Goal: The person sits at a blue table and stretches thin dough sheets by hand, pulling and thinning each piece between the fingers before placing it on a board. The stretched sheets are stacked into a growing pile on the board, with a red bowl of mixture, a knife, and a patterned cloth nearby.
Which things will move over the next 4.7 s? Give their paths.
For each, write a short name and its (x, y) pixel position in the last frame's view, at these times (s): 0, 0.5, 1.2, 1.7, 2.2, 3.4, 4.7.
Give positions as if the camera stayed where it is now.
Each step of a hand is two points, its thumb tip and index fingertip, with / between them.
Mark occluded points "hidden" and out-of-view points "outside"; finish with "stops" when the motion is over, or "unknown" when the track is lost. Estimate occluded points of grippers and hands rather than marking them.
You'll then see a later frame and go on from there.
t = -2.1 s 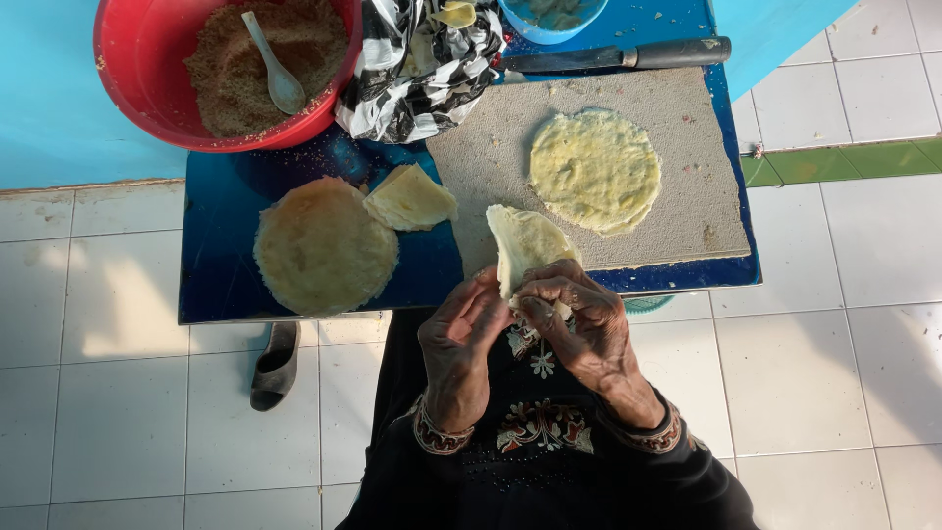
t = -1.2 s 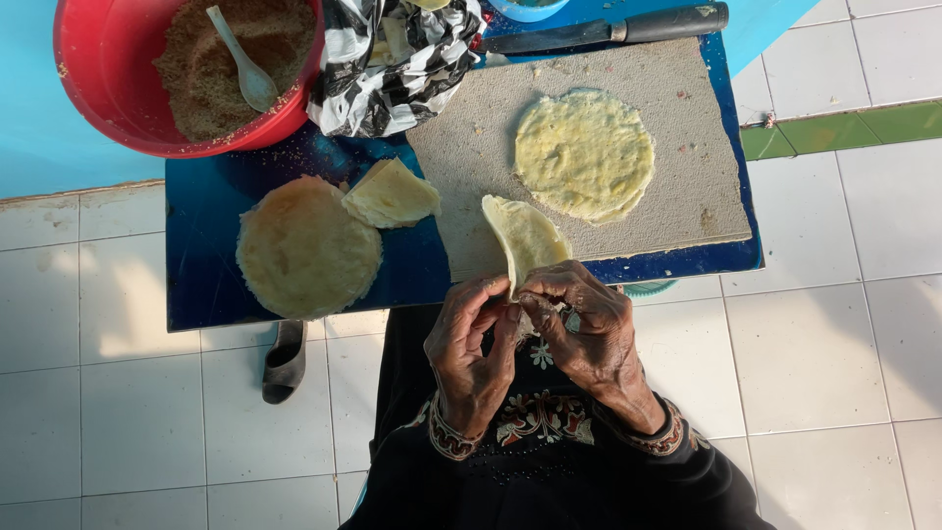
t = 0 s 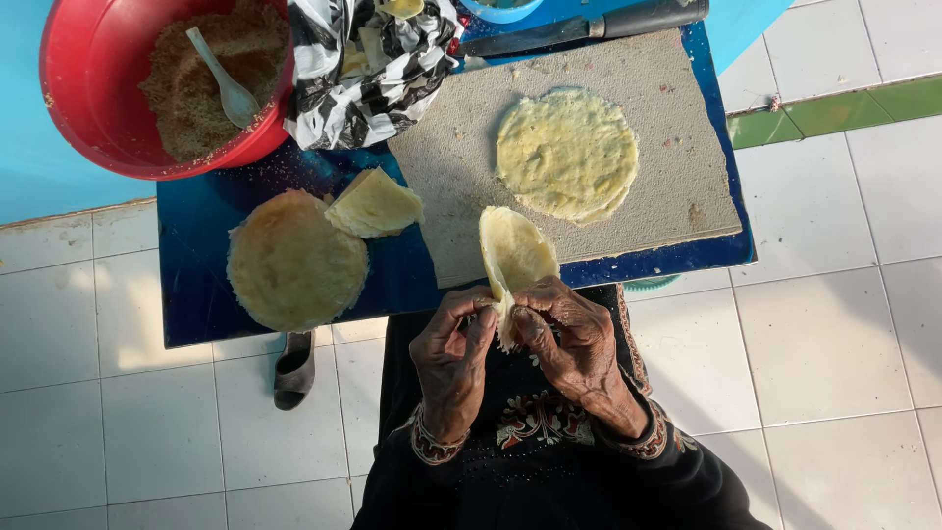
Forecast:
layered thin dough sheets: (515, 261) (523, 264) (518, 271) (523, 270) (521, 274) (528, 286) (504, 323)
left hand: (490, 315)/(495, 305) (495, 324)/(500, 311) (496, 319)/(482, 302) (514, 329)/(495, 298) (507, 317)/(494, 304) (528, 331)/(506, 310) (480, 322)/(485, 307)
right hand: (517, 319)/(511, 301) (516, 329)/(516, 311) (525, 326)/(518, 312) (526, 325)/(528, 310) (521, 343)/(524, 306) (536, 332)/(536, 311) (533, 335)/(525, 308)

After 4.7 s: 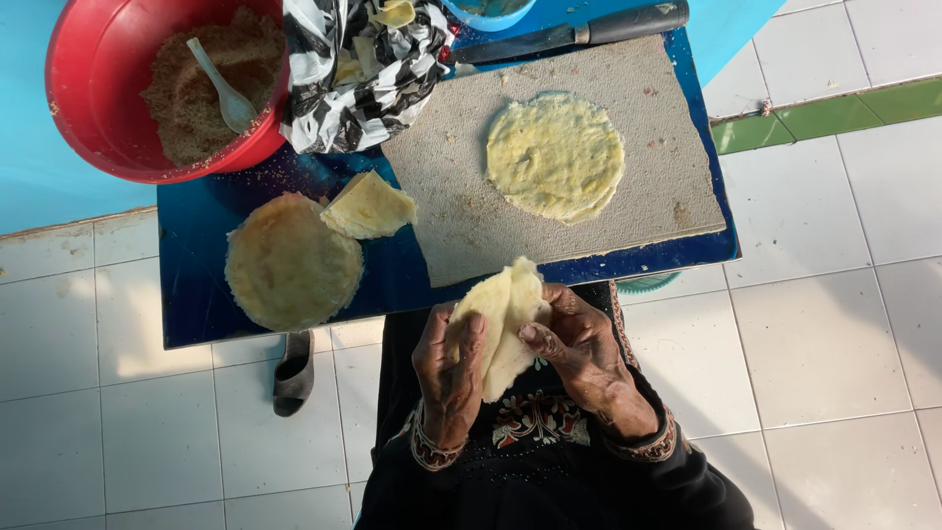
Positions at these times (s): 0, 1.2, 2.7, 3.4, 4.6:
layered thin dough sheets: (499, 321) (500, 330) (393, 330) (413, 333) (507, 329)
thin round dough sheet: hidden hidden (617, 256) (561, 148) (551, 156)
left hand: (475, 320)/(480, 306) (478, 327)/(478, 315) (355, 321)/(359, 297) (380, 320)/(379, 296) (472, 327)/(466, 301)
right hand: (527, 332)/(519, 306) (543, 324)/(534, 310) (656, 228)/(626, 218) (608, 136)/(610, 102) (544, 305)/(537, 282)

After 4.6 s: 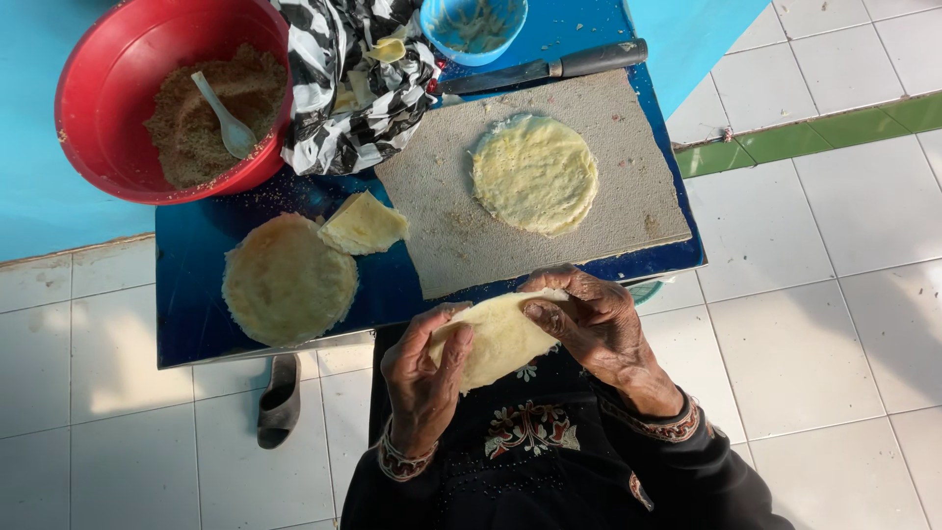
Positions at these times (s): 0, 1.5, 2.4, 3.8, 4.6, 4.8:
layered thin dough sheets: (497, 337) (514, 310) (505, 332) (513, 330) (511, 350) (509, 353)
left hand: (464, 338)/(458, 312) (510, 347)/(494, 332) (488, 339)/(484, 334) (498, 355)/(494, 343) (495, 349)/(491, 340) (487, 349)/(477, 341)
right hand: (532, 312)/(524, 292) (519, 345)/(506, 331) (522, 358)/(505, 343) (541, 343)/(521, 332) (544, 353)/(526, 349) (552, 343)/(531, 343)

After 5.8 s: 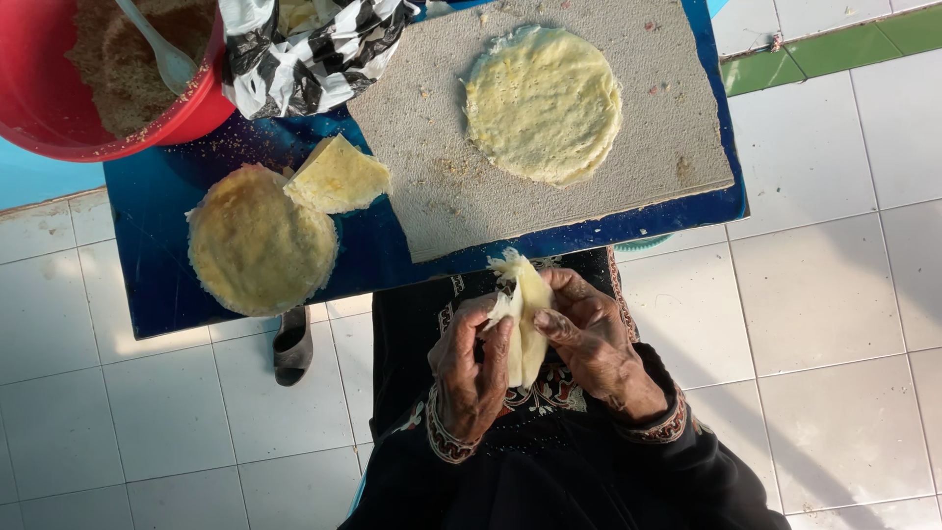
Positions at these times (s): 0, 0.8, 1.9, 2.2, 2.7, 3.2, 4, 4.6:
layered thin dough sheets: (521, 317) (522, 310) (443, 195) stops
thin round dough sheet: hidden hidden (609, 319) (589, 309) (592, 314) (592, 316) (567, 307) (540, 325)
left hand: (504, 325)/(496, 313) (452, 319)/(463, 307) (531, 282)/(494, 208) (555, 317)/(560, 283) (547, 313)/(548, 291) (537, 293)/(537, 281) (578, 362)/(553, 317) (489, 303)/(536, 283)
right hand: (548, 314)/(540, 293) (594, 303)/(592, 283) (641, 326)/(622, 301) (637, 302)/(621, 286) (639, 310)/(632, 291) (620, 333)/(612, 314) (584, 326)/(576, 298) (571, 334)/(554, 291)

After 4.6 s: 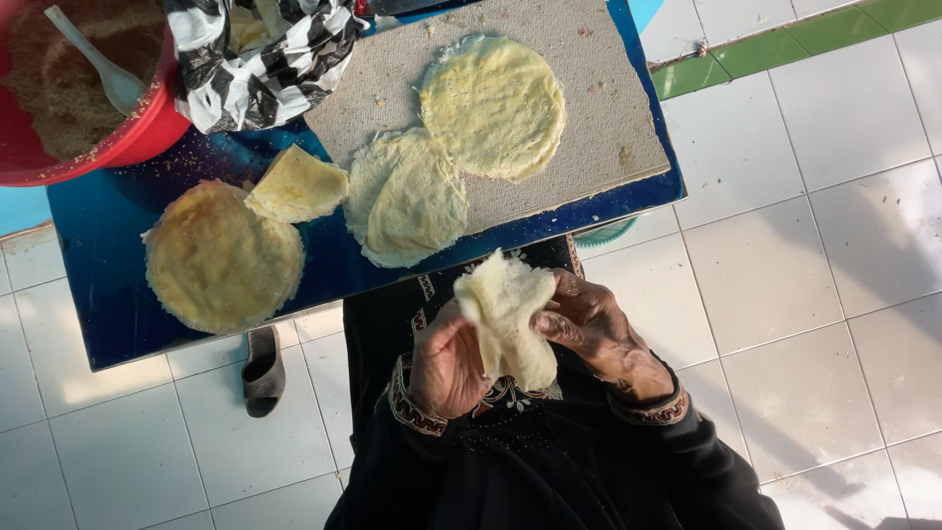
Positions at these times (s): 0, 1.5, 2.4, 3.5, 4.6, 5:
layered thin dough sheets: (405, 197) (405, 197) (405, 197) (405, 197) (392, 197) (439, 278)
thin round dough sheet: (508, 317) (550, 281) (518, 290) (564, 132) (486, 106) (486, 106)
left hand: (457, 300)/(501, 278) (493, 313)/(483, 280) (479, 313)/(499, 294) (503, 294)/(509, 253) (424, 295)/(418, 267) (454, 298)/(423, 266)
right hand: (536, 321)/(518, 284) (574, 293)/(561, 277) (543, 337)/(543, 297) (621, 138)/(578, 110) (438, 246)/(423, 227) (474, 286)/(455, 291)

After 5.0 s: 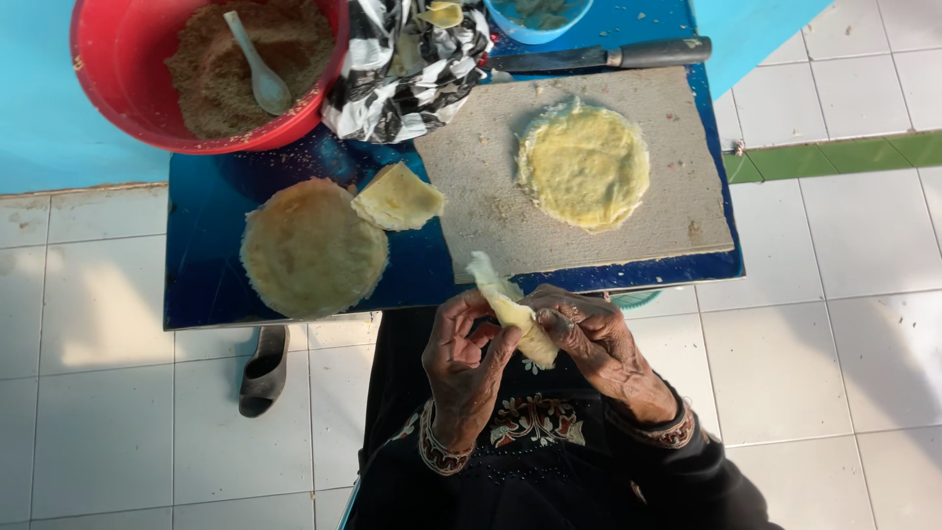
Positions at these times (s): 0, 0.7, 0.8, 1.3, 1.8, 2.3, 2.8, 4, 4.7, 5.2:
layered thin dough sheets: (512, 311) (541, 361) (536, 359) (550, 355) (534, 353) (537, 345) (540, 337) (539, 340) (537, 350) (530, 341)
left hand: (515, 333)/(490, 297) (528, 345)/(524, 327) (525, 345)/(522, 325) (558, 376)/(537, 336) (518, 351)/(519, 331) (533, 370)/(523, 344) (530, 362)/(533, 342) (537, 368)/(529, 348) (534, 370)/(524, 351) (549, 378)/(527, 354)
right hand: (546, 325)/(523, 326) (569, 337)/(549, 346) (567, 353)/(552, 342) (569, 345)/(555, 328) (556, 369)/(539, 363) (549, 378)/(547, 361) (547, 377)/(557, 341) (563, 360)/(561, 351) (568, 349)/(552, 342) (556, 376)/(550, 357)

